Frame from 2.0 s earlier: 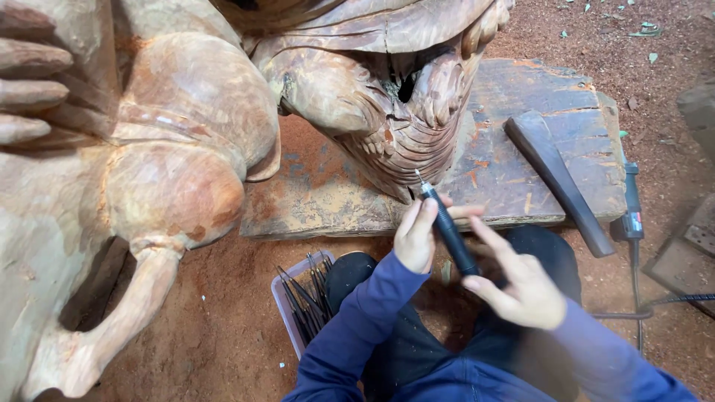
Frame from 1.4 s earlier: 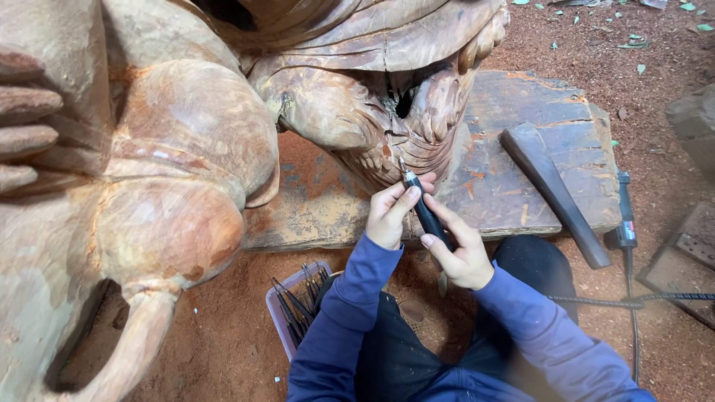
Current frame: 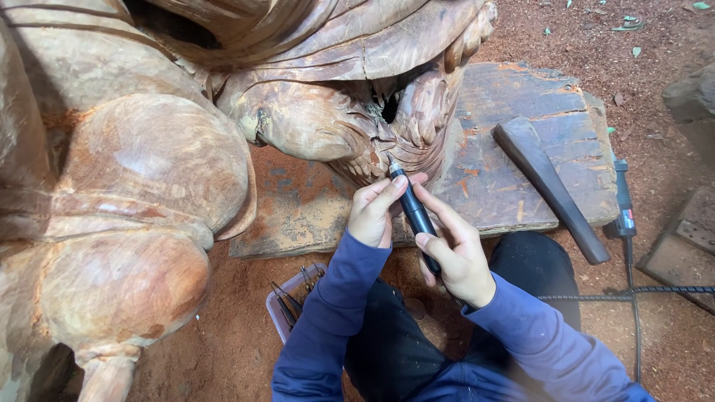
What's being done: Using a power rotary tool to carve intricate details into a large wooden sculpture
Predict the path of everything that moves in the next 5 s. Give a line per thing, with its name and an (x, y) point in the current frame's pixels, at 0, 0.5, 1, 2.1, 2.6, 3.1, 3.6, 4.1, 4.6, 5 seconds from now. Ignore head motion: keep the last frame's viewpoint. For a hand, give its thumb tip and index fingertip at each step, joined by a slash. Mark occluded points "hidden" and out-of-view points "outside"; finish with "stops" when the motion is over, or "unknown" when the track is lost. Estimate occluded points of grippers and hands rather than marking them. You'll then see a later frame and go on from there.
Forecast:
black corded rotary carving tool: (417, 217) (419, 217) (426, 220) (417, 218) (394, 235) (382, 233) (380, 231) (380, 232) (380, 232) (401, 253)
left hand: (409, 175)/(417, 180) (413, 180)/(421, 186) (417, 184)/(424, 189) (408, 188)/(421, 191) (384, 210)/(400, 204) (374, 200)/(391, 200) (374, 198)/(389, 199) (375, 201)/(391, 200) (375, 200)/(390, 201) (396, 232)/(408, 227)
right hand: (420, 238)/(415, 190) (427, 241)/(421, 196) (433, 243)/(427, 199) (421, 241)/(415, 188) (394, 258)/(393, 213) (377, 250)/(380, 209) (376, 248)/(381, 207) (377, 246)/(385, 205) (378, 247)/(388, 206) (398, 268)/(406, 231)

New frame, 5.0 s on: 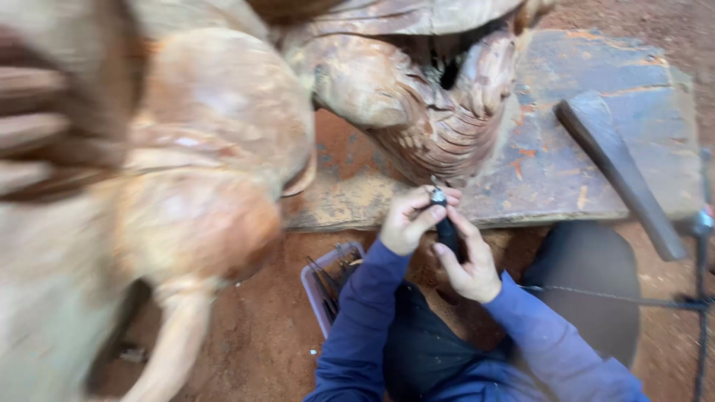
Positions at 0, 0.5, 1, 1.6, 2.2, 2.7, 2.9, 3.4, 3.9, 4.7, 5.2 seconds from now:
black corded rotary carving tool: (446, 229) (435, 242) (418, 230) (403, 215) (448, 214) (444, 213) (440, 208) (448, 204) (452, 205) (457, 206) (461, 206)
left hand: (443, 207)/(455, 203) (425, 215)/(441, 210) (416, 194)/(424, 189) (416, 171)/(425, 164) (451, 161)/(459, 155) (442, 177)/(450, 172) (441, 165)/(455, 158) (452, 159)/(462, 158) (456, 158)/(466, 158) (458, 163)/(469, 159) (460, 163)/(470, 158)
right hand: (441, 245)/(452, 207) (430, 262)/(429, 214) (413, 247)/(412, 196) (381, 240)/(383, 187) (422, 240)/(424, 187) (441, 230)/(441, 169) (436, 225)/(446, 162) (443, 221)/(454, 158) (445, 221)/(456, 157) (451, 226)/(459, 162) (453, 225)/(459, 162)

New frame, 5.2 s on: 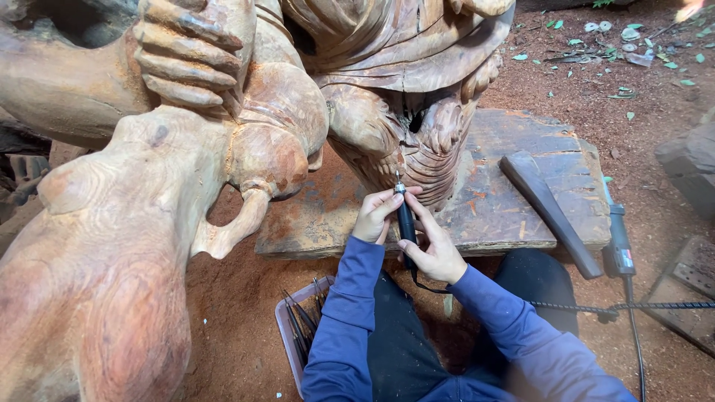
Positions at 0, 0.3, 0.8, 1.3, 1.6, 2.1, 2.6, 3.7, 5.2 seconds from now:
black corded rotary carving tool: (406, 224) (407, 224) (408, 222) (413, 224) (417, 222) (425, 218) (424, 218) (424, 217) (439, 214)
left hand: (405, 191)/(413, 188) (405, 192)/(415, 186) (407, 194)/(417, 190) (411, 194)/(421, 192) (418, 192)/(426, 192) (423, 189)/(431, 189) (421, 192)/(429, 190) (424, 190)/(431, 189) (433, 184)/(442, 186)
right hand: (399, 239)/(404, 189) (402, 239)/(406, 188) (404, 239)/(408, 189) (411, 236)/(416, 188) (417, 235)/(419, 191) (421, 232)/(420, 189) (423, 231)/(421, 189) (424, 235)/(423, 193) (439, 227)/(437, 187)

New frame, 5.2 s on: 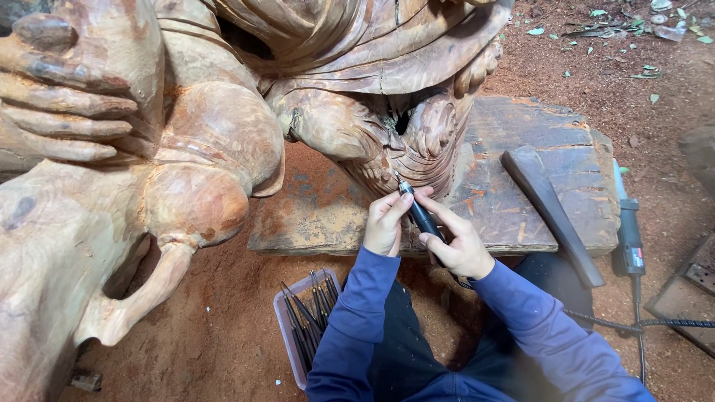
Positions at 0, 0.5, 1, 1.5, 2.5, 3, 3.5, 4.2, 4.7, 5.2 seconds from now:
black corded rotary carving tool: (425, 222) (446, 257) (446, 235) (434, 211) (428, 212) (428, 213) (427, 213) (436, 218) (439, 220) (457, 244)
left hand: (417, 192)/(427, 193) (440, 229)/(452, 225) (436, 202)/(451, 203) (426, 175)/(441, 176) (422, 179)/(438, 180) (421, 179)/(436, 179) (422, 179)/(437, 181) (432, 184)/(444, 187) (436, 187)/(447, 191) (456, 221)/(466, 213)
right hand: (425, 235)/(424, 192) (440, 277)/(447, 229) (438, 253)/(446, 203) (429, 225)/(431, 179) (423, 229)/(427, 184) (423, 229)/(427, 185) (423, 231)/(428, 187) (430, 235)/(436, 190) (434, 236)/(441, 191) (453, 262)/(459, 223)

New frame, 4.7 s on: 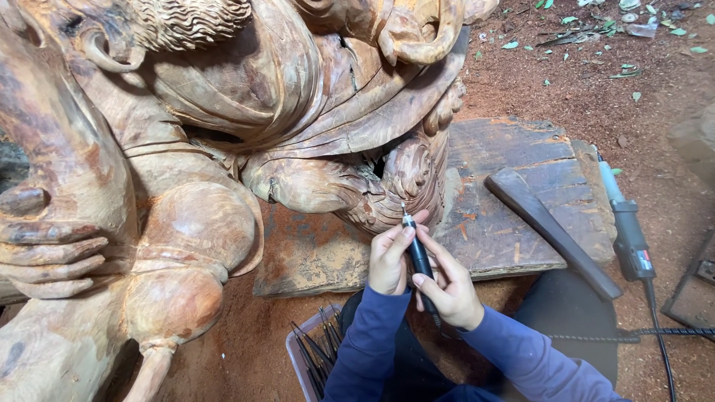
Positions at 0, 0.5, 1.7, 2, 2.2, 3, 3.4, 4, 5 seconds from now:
black corded rotary carving tool: (420, 260) (442, 281) (432, 217) (425, 205) (424, 203) (419, 205) (421, 205) (423, 205) (419, 200)
left hand: (413, 229)/(425, 230) (436, 260)/(446, 250) (390, 196)/(405, 182) (384, 187)/(398, 171) (384, 187)/(398, 172) (381, 190)/(396, 173) (382, 189)/(397, 174) (384, 189)/(399, 175) (380, 187)/(394, 172)
right hand: (418, 277)/(418, 232) (442, 298)/(443, 258) (424, 238)/(407, 202) (426, 232)/(400, 192) (418, 224)/(398, 192) (408, 224)/(391, 200) (409, 221)/(392, 198) stops

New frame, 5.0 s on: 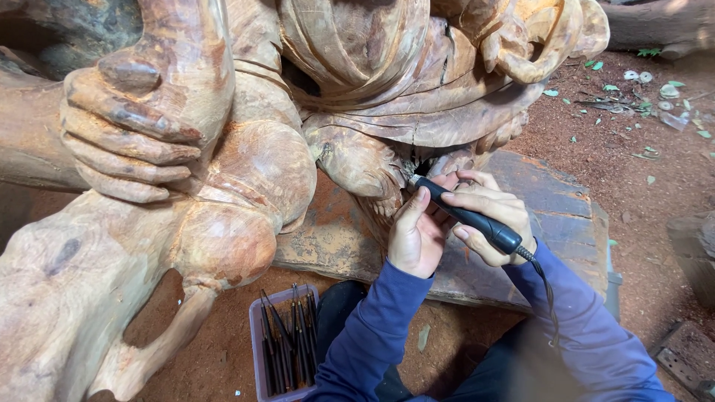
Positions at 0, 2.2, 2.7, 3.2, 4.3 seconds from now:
black corded rotary carving tool: (466, 213) (454, 324) (453, 330) (437, 325) (432, 301)
left hand: (425, 188)/(443, 177) (458, 296)/(472, 298) (459, 303)/(473, 305) (436, 295)/(448, 297) (427, 281)/(442, 271)

